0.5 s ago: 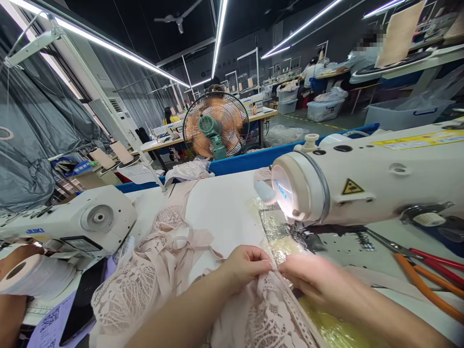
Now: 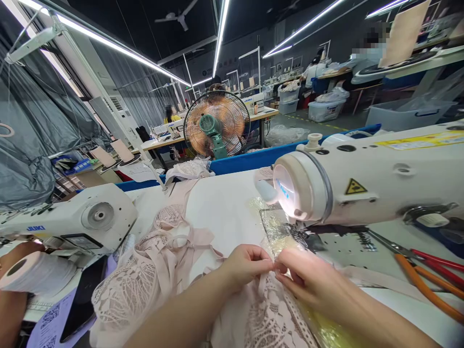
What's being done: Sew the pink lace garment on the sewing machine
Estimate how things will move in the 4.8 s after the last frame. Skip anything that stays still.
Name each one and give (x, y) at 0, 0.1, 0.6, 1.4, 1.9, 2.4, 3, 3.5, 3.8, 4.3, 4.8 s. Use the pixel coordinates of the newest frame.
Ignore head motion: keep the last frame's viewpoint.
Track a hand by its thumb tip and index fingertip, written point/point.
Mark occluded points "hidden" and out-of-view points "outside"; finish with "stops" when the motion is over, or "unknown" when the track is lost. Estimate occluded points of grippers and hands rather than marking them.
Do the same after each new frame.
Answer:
right hand: (281, 268)/(286, 279) (281, 267)/(286, 279) (280, 268)/(289, 279) (285, 273)/(296, 279) (286, 271)/(294, 281) (289, 263)/(298, 274) (285, 270)/(287, 276) (287, 256)/(294, 266) (284, 267)/(283, 271) (281, 266)/(289, 277) (279, 265)/(285, 274)

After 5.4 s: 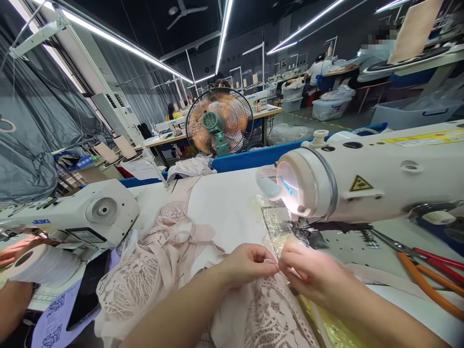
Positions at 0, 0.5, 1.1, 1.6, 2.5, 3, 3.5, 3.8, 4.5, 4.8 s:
pink lace bra: (271, 315) (271, 316) (271, 316) (271, 314) (272, 314) (272, 310) (271, 307) stops
left hand: (280, 272)/(274, 271) (279, 271)/(277, 268) (277, 271)/(276, 269) (280, 272)/(277, 268) (279, 270)/(276, 267) (275, 264)/(270, 261) (275, 265)/(271, 262) (275, 264)/(271, 262) (276, 262)/(268, 259) (274, 261)/(267, 258)
right hand: (288, 268)/(292, 278) (282, 267)/(289, 277) (289, 277)/(297, 279) (283, 261)/(290, 271) (288, 261)/(294, 275) (293, 269)/(299, 287) (291, 281)/(299, 294) (290, 278)/(300, 291) (288, 271)/(298, 283) (287, 263)/(293, 277)

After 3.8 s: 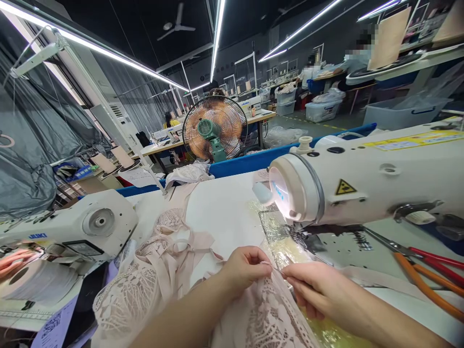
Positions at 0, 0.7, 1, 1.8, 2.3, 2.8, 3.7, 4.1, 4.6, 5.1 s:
pink lace bra: (271, 315) (271, 314) (271, 316) (272, 318) (272, 321) (271, 324) (270, 326) (268, 326) (270, 323) (270, 327)
left hand: (273, 271)/(269, 268) (274, 268)/(266, 266) (271, 268)/(265, 265) (276, 270)/(269, 268) (278, 272)/(272, 272) (280, 273)/(270, 271) (273, 271)/(268, 268) (278, 272)/(270, 271) (278, 274)/(272, 269) (278, 278)/(275, 278)
right hand: (289, 286)/(299, 299) (287, 278)/(297, 290) (286, 270)/(292, 283) (282, 271)/(284, 279) (282, 261)/(287, 273) (280, 265)/(290, 279) (277, 263)/(282, 274) (282, 266)/(291, 281) (273, 262)/(282, 274) (277, 273)/(282, 275)

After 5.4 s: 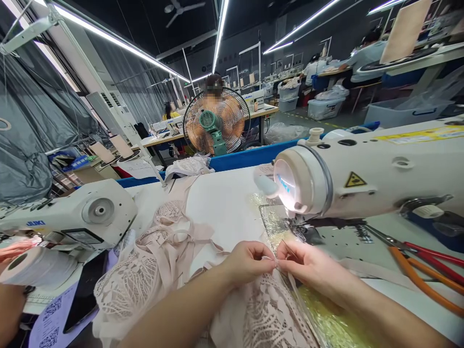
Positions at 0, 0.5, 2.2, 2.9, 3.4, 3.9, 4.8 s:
pink lace bra: (268, 313) (268, 313) (265, 333) (267, 332) (268, 334) stops
left hand: (277, 266)/(274, 265) (275, 266)/(272, 264) (273, 271)/(274, 253) (274, 275)/(274, 256) (275, 279)/(276, 272) (276, 276)/(270, 273) (274, 279)/(271, 263)

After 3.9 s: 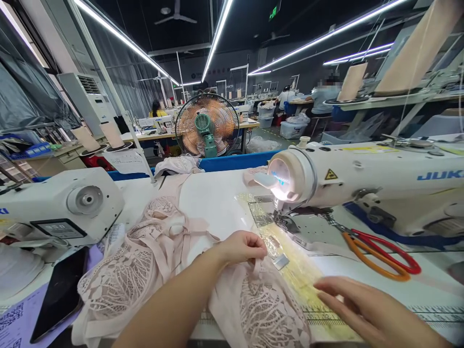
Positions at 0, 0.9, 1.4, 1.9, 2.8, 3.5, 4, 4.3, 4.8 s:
pink lace bra: (262, 304) (261, 306) (261, 314) (271, 284) (265, 286) (274, 279) (272, 278) (264, 274) (263, 268)
left hand: (271, 256)/(264, 256) (270, 258)/(264, 248) (268, 256)/(263, 247) (260, 234)/(252, 225) (256, 232)/(249, 234) (266, 235)/(256, 236) (258, 227)/(252, 232) (254, 228)/(255, 234) (254, 233)/(257, 237)

